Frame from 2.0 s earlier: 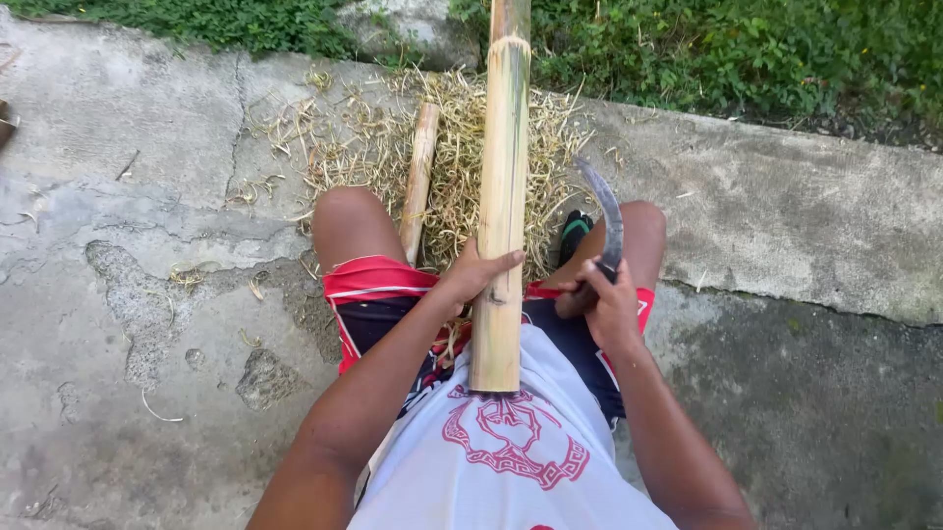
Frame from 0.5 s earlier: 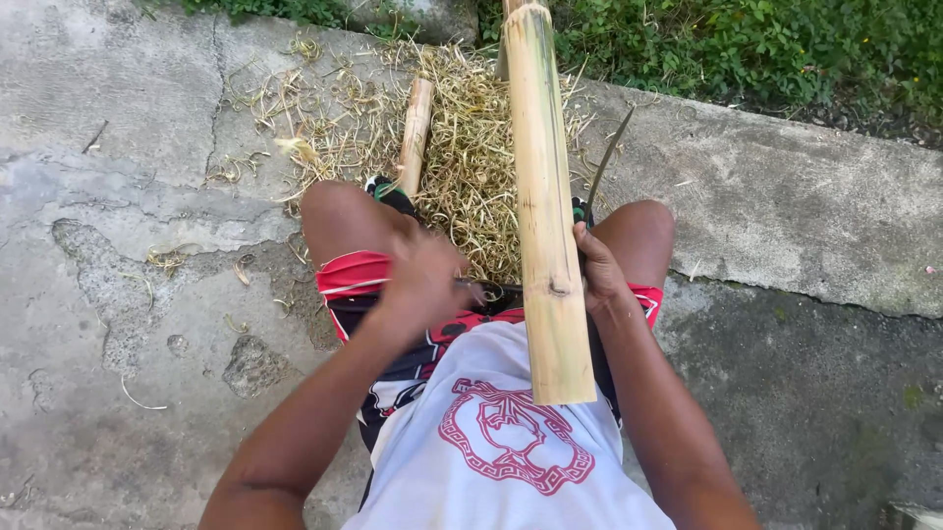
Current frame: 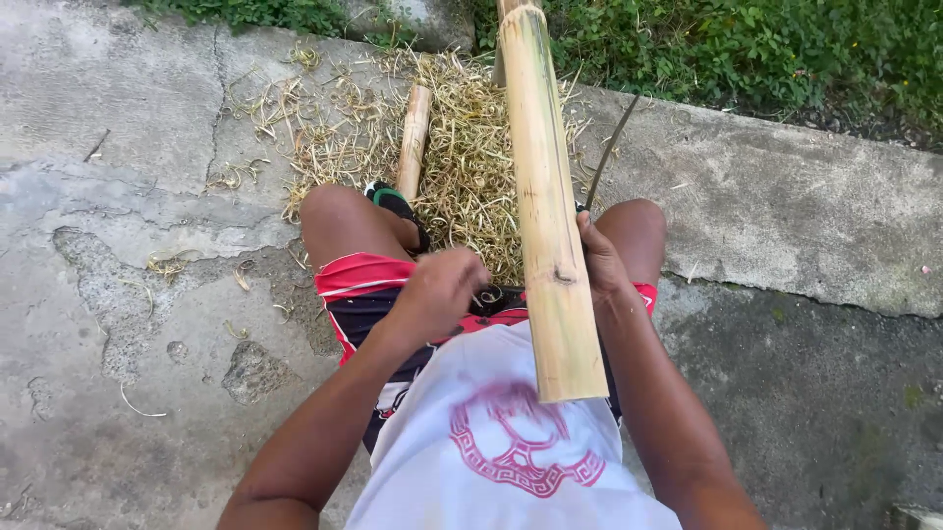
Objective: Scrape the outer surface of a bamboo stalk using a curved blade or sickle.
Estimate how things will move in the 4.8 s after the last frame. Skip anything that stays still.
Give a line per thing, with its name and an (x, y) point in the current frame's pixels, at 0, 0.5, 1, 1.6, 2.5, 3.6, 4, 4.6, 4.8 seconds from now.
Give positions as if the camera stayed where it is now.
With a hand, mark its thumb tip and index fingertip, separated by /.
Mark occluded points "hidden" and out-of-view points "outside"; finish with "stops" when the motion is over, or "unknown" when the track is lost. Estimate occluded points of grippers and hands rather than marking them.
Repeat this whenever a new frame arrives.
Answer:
long bamboo stalk: (547, 206) (499, 220) (488, 200) stops
curved sickle with black handle: (594, 188) (544, 216) (547, 156) (527, 51) (527, 144) (527, 62) (529, 127) (518, 90) (515, 45)
left hand: (486, 278)/(475, 276) (510, 286)/(502, 257) (477, 205)/(442, 156) (485, 29)/(483, 41) (486, 118)/(476, 139) (488, 37)/(477, 50) (488, 97)/(479, 109) (472, 71)/(469, 88) (470, 33)/(470, 43)
right hand: (585, 215)/(545, 221) (534, 250)/(543, 250) (561, 180)/(562, 188) (534, 54)/(543, 88) (536, 153)/(541, 177) (529, 68)/(534, 95) (530, 138)/(535, 161) (526, 98)/(529, 122) (522, 49)/(530, 74)

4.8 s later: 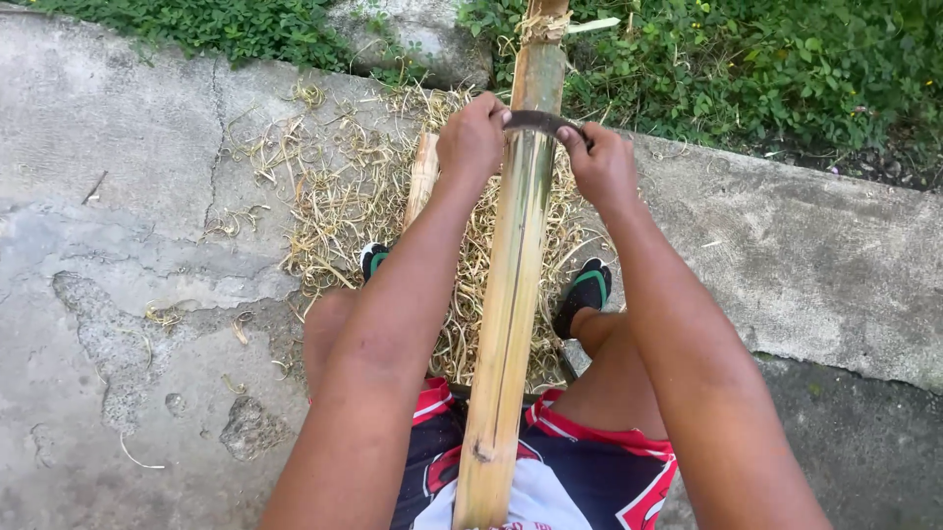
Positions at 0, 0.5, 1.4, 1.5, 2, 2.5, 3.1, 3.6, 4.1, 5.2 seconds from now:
curved sickle with black handle: (554, 124) (545, 129) (553, 142) (549, 128) (549, 160) (540, 273) (535, 133) (531, 117) (523, 259) (525, 135)
left hand: (501, 109)/(501, 118) (496, 113)/(491, 131) (506, 124)/(502, 139) (502, 111)/(504, 126) (506, 144)/(495, 150) (486, 268)/(480, 270) (488, 127)/(486, 130) (492, 107)/(484, 119) (472, 255)/(469, 257) (482, 124)/(484, 135)
right hand: (562, 131)/(571, 154) (553, 137)/(567, 157) (564, 151)/(568, 179) (562, 135)/(572, 162) (560, 170)/(575, 193) (553, 281)/(563, 292) (550, 142)/(565, 169) (543, 121)/(561, 149) (536, 247)/(554, 263) (535, 138)/(554, 161)

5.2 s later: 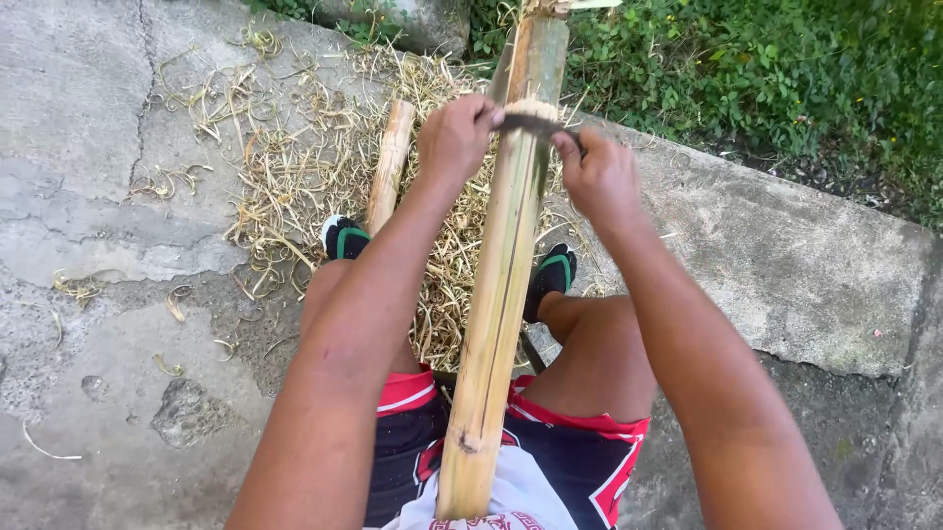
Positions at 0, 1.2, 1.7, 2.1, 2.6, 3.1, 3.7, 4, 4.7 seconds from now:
curved sickle with black handle: (544, 128) (561, 39) (554, 112) (549, 191) (575, 60) (572, 113) (565, 145) (545, 241) (576, 62)
left hand: (498, 110)/(496, 122) (513, 20)/(511, 32) (508, 89)/(499, 105) (497, 182)/(487, 181) (530, 32)/(524, 43) (527, 84)/(517, 101) (528, 112)/(513, 127) (506, 219)/(494, 228) (540, 29)/(530, 27)
right hand: (557, 134)/(569, 160) (575, 49)/(583, 74) (566, 120)/(572, 151) (556, 198)/(560, 218) (587, 67)/(595, 94) (584, 122)/(580, 148) (576, 157)/(572, 186) (550, 252)/(546, 268) (582, 71)/(582, 97)

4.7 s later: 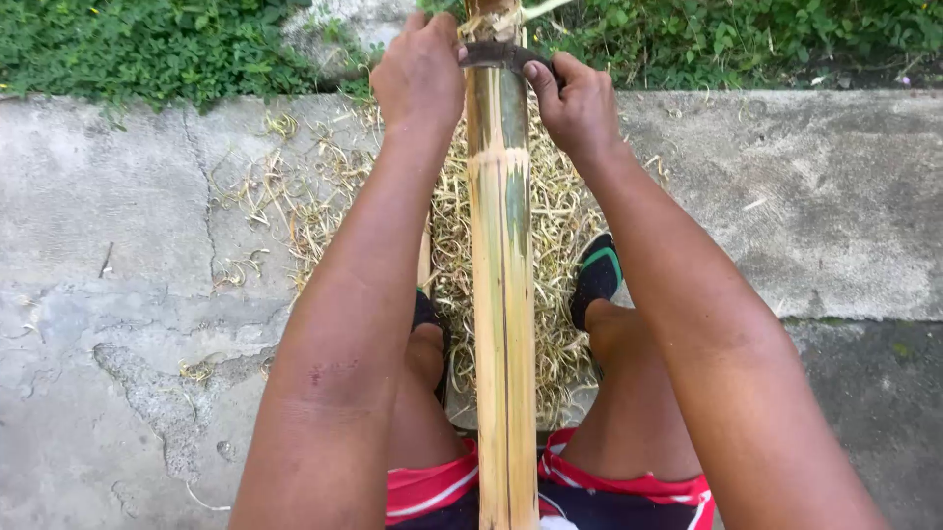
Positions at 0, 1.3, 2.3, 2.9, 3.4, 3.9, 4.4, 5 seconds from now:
long bamboo stalk: (504, 309) (504, 309) (504, 309) (504, 309) (504, 309) (519, 324) (532, 331) (510, 319)
curved sickle with black handle: (519, 57) (529, 302) (523, 159) (521, 65) (536, 182) (645, 220) (627, 231) (516, 96)
left hand: (458, 41)/(446, 45) (467, 316)/(459, 316) (456, 163)/(448, 173) (451, 66)/(457, 80) (477, 187)/(462, 203) (554, 361)/(498, 314) (555, 368)/(529, 321) (455, 99)/(466, 96)
right hand: (530, 64)/(546, 88) (542, 309)/(547, 313) (538, 163)/(556, 191) (536, 70)/(558, 84) (553, 188)/(567, 212) (663, 239)/(637, 261) (644, 255)/(631, 271) (529, 101)/(552, 122)

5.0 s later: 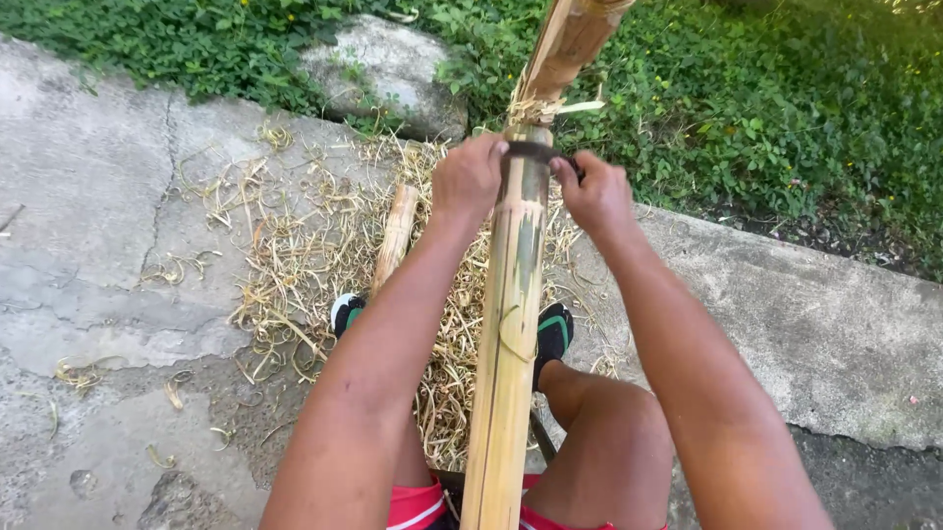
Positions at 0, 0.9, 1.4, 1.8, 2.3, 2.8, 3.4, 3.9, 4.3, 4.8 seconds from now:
curved sickle with black handle: (547, 155) (534, 252) (531, 122) (529, 139) (531, 198) (534, 276) (533, 197) (524, 370) (532, 196) (524, 314)
left hand: (499, 141)/(501, 144) (488, 232)/(473, 240) (485, 114)/(482, 128) (484, 129)/(479, 145) (486, 181)/(477, 191) (482, 266)/(476, 281) (494, 181)/(490, 191) (473, 355)/(466, 365) (490, 184)/(489, 195) (468, 307)/(464, 326)
right hand: (558, 161)/(567, 183) (548, 242)/(563, 268) (538, 127)/(560, 147) (542, 145)/(558, 169) (539, 207)/(552, 225) (545, 282)/(558, 303) (545, 208)/(560, 226) (535, 375)/(541, 382) (542, 204)/(561, 221) (536, 324)/(552, 341)

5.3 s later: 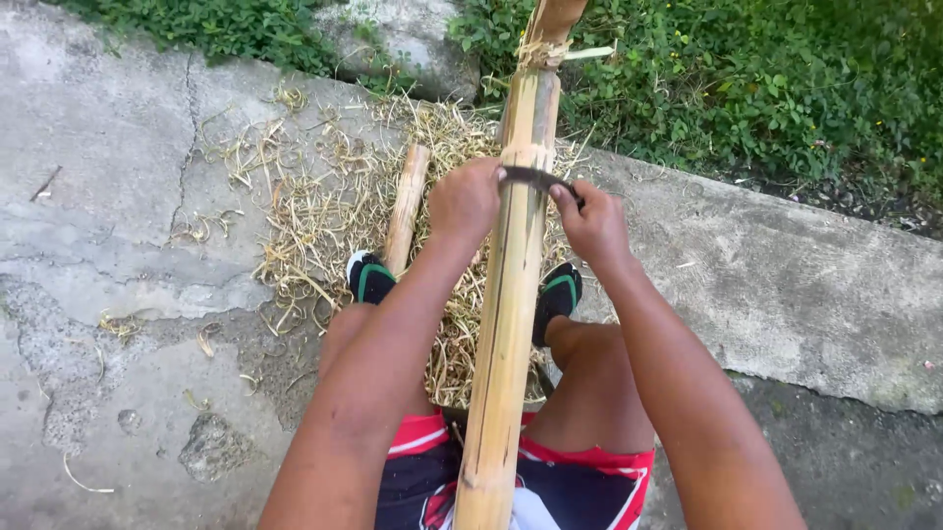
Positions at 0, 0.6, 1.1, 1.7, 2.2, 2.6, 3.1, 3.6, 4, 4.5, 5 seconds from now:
curved sickle with black handle: (545, 180) (553, 88) (543, 142) (536, 268) (554, 138) (561, 100) (557, 121) (558, 151) (561, 178) (560, 154) (557, 204)
left hand: (497, 166)/(502, 172) (505, 79)/(506, 86) (500, 128)/(493, 137) (478, 265)/(473, 278) (516, 119)/(509, 126) (517, 82)/(512, 95) (512, 96)/(501, 117) (525, 131)/(505, 136) (529, 160)/(506, 167) (518, 139)/(510, 150) (507, 183)/(505, 191)
right hand: (554, 190)/(565, 209) (564, 94)/(576, 117) (551, 150)/(564, 169) (544, 277)/(554, 287) (563, 149)/(569, 172) (568, 109)/(571, 134) (567, 126)/(572, 150) (566, 159)/(566, 184) (567, 190)/(562, 212) (568, 167)/(570, 187) (564, 212)/(567, 232)

